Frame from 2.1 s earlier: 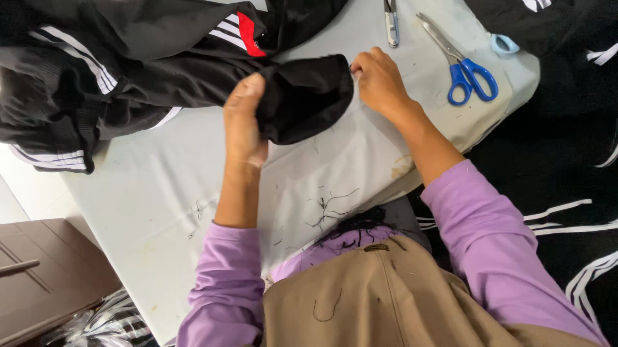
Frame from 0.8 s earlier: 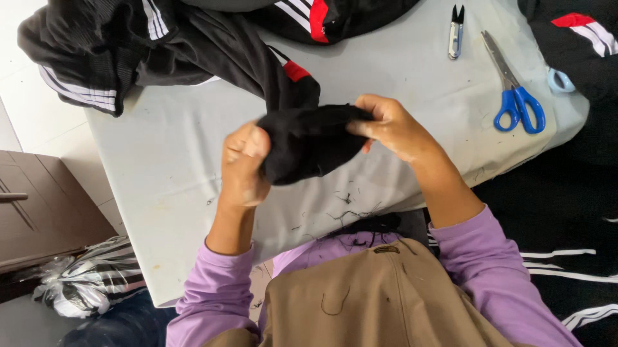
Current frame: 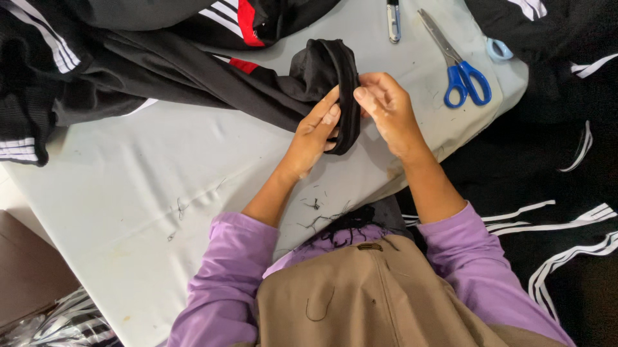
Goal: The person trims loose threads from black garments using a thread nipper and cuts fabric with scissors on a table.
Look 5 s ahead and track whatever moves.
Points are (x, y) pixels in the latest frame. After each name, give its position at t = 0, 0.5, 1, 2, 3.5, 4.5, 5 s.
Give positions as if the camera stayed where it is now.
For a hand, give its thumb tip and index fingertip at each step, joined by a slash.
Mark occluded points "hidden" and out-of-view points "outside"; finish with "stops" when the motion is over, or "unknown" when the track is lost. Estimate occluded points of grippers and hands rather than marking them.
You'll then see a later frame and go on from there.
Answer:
black jacket with white stripes and red patches: (154, 60) (148, 60) (135, 46) (117, 65) (117, 60) (133, 63) (142, 59)
blue-handled scissors: (457, 62) (457, 62) (457, 62) (457, 62) (457, 62) (461, 80) (472, 95)
left hand: (340, 109)/(340, 90) (341, 108)/(339, 97) (160, 112)/(157, 86) (331, 136)/(321, 147) (343, 121)/(337, 132) (338, 125)/(344, 121) (327, 115)/(328, 124)
right hand: (357, 89)/(358, 78) (352, 110)/(352, 104) (348, 111)/(335, 110) (325, 23)/(312, 13) (375, 101)/(369, 122) (464, 115)/(477, 101) (471, 125)/(475, 121)

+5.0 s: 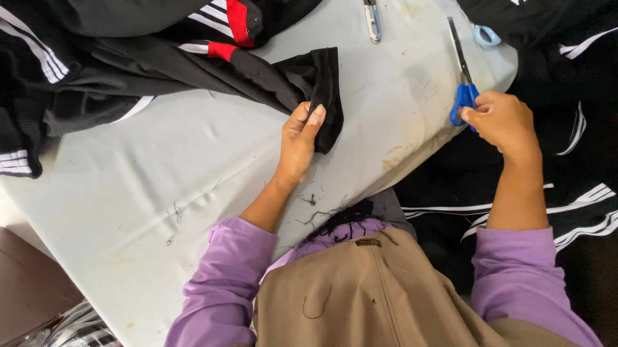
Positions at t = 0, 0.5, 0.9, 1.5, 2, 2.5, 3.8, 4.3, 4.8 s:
black jacket with white stripes and red patches: (130, 63) (136, 58) (145, 55) (138, 47) stops
blue-handled scissors: (465, 82) (436, 144) (418, 170) (399, 154) (397, 151) (390, 156) (384, 143) stops
left hand: (321, 109)/(322, 118) (296, 64)/(292, 61) (363, 94)/(365, 100) (352, 107)/(351, 94) (351, 115)/(349, 101) (356, 115)/(348, 86) (358, 126)/(349, 87) (358, 125)/(345, 84) (355, 123)/(340, 88)
right hand: (466, 112)/(470, 109) (439, 189)/(417, 173) (400, 210)/(406, 188) (386, 192)/(406, 178) (386, 189)/(405, 175) (384, 192)/(399, 177) (371, 184)/(393, 172) (378, 183)/(398, 178) (383, 185)/(397, 169)

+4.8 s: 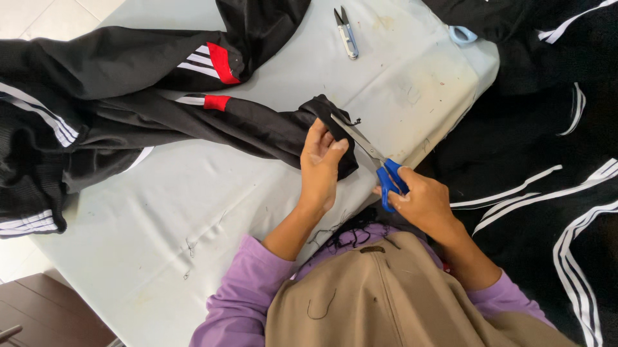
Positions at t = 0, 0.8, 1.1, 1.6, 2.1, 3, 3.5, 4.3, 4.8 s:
blue-handled scissors: (379, 159) (379, 158) (372, 152) (374, 158) (376, 153) (380, 139) (344, 133) (356, 124) (374, 138)
left hand: (344, 141)/(325, 110) (340, 142)/(324, 109) (344, 145)/(324, 110) (332, 136)/(316, 107) (337, 139)/(314, 106) (337, 144)/(317, 110) (310, 125)/(309, 104) (257, 162)/(243, 136) (316, 152)/(291, 153)
right hand: (384, 194)/(396, 176) (385, 190)/(397, 174) (379, 188)/(390, 172) (382, 190)/(393, 177) (390, 185)/(397, 168) (366, 173)/(381, 161) (341, 158)/(349, 149) (332, 162)/(346, 152) (345, 179)/(358, 167)

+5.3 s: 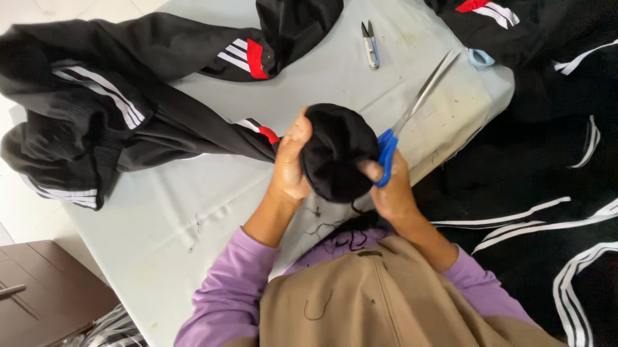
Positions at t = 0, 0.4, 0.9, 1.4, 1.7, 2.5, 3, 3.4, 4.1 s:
black jacket with white stripes and red patches: (174, 106) (166, 112) (183, 111) (182, 114) (181, 112) (187, 104) (197, 98) (192, 102) (186, 104)
blue-handled scissors: (401, 125) (365, 57) (453, 126) (423, 112) (380, 132) (412, 165) (408, 193) (406, 190) (413, 174)
left hand: (314, 122)/(325, 114) (315, 151)/(322, 153) (320, 106)/(335, 96) (339, 114)/(326, 96) (354, 124)/(323, 91) (360, 122)/(346, 114) (354, 110)/(354, 113) (348, 116)/(356, 119) (349, 120)/(354, 128)
right hand: (357, 160)/(367, 143) (353, 96)/(355, 85) (413, 153)/(417, 154) (389, 146)/(401, 144) (372, 164)/(390, 156) (399, 200)/(405, 182) (400, 228)/(404, 213) (401, 223)/(420, 205) (414, 205)/(429, 188)

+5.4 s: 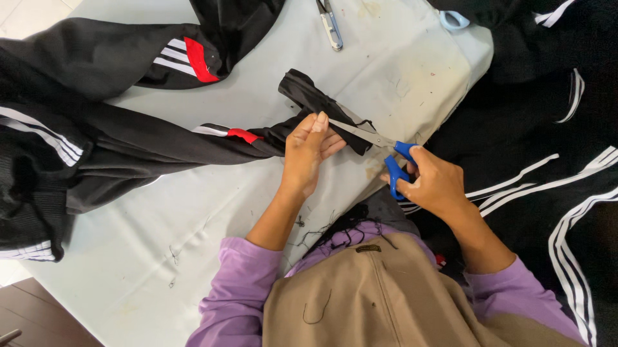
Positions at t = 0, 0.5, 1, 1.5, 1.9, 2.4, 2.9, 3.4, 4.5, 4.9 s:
blue-handled scissors: (384, 144) (390, 147) (384, 145) (377, 144) (375, 145) (375, 138) (370, 117) (368, 155) (385, 158) (387, 158)
left hand: (323, 118)/(330, 128) (324, 121)/(329, 121) (337, 130)/(329, 110) (344, 133)/(337, 111) (344, 135)/(335, 112) (347, 139)/(332, 110) (333, 127)/(339, 117) (322, 116)/(323, 114) (339, 143)/(334, 120) (339, 143)/(333, 118)
right hand: (391, 179)/(409, 166) (405, 178)/(417, 166) (393, 177)/(407, 167) (379, 175)/(399, 168) (379, 179)/(395, 167) (372, 171)/(387, 171) (345, 151)/(363, 136) (360, 184)/(377, 164) (383, 189)/(398, 174) (396, 187)/(406, 175)

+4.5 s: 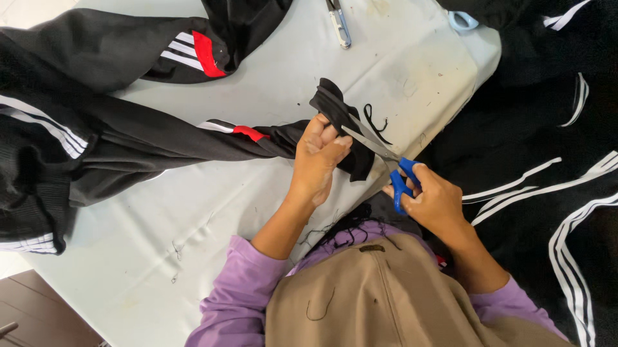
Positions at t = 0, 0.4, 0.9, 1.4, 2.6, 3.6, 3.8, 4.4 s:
blue-handled scissors: (390, 158) (392, 158) (389, 149) (384, 150) (390, 151) (381, 122) (389, 140) (412, 161)
left hand: (345, 142)/(341, 119) (346, 142)/(340, 117) (351, 139)/(342, 110) (347, 138)/(336, 109) (359, 146)/(344, 107) (348, 142)/(344, 113) (323, 122)/(331, 105) (342, 127)/(348, 124)
right hand: (388, 189)/(403, 174) (400, 188)/(410, 175) (400, 183)/(410, 169) (383, 181)/(403, 172) (391, 183)/(409, 171) (361, 152)/(372, 140) (360, 167)/(370, 160) (381, 160)/(385, 157)

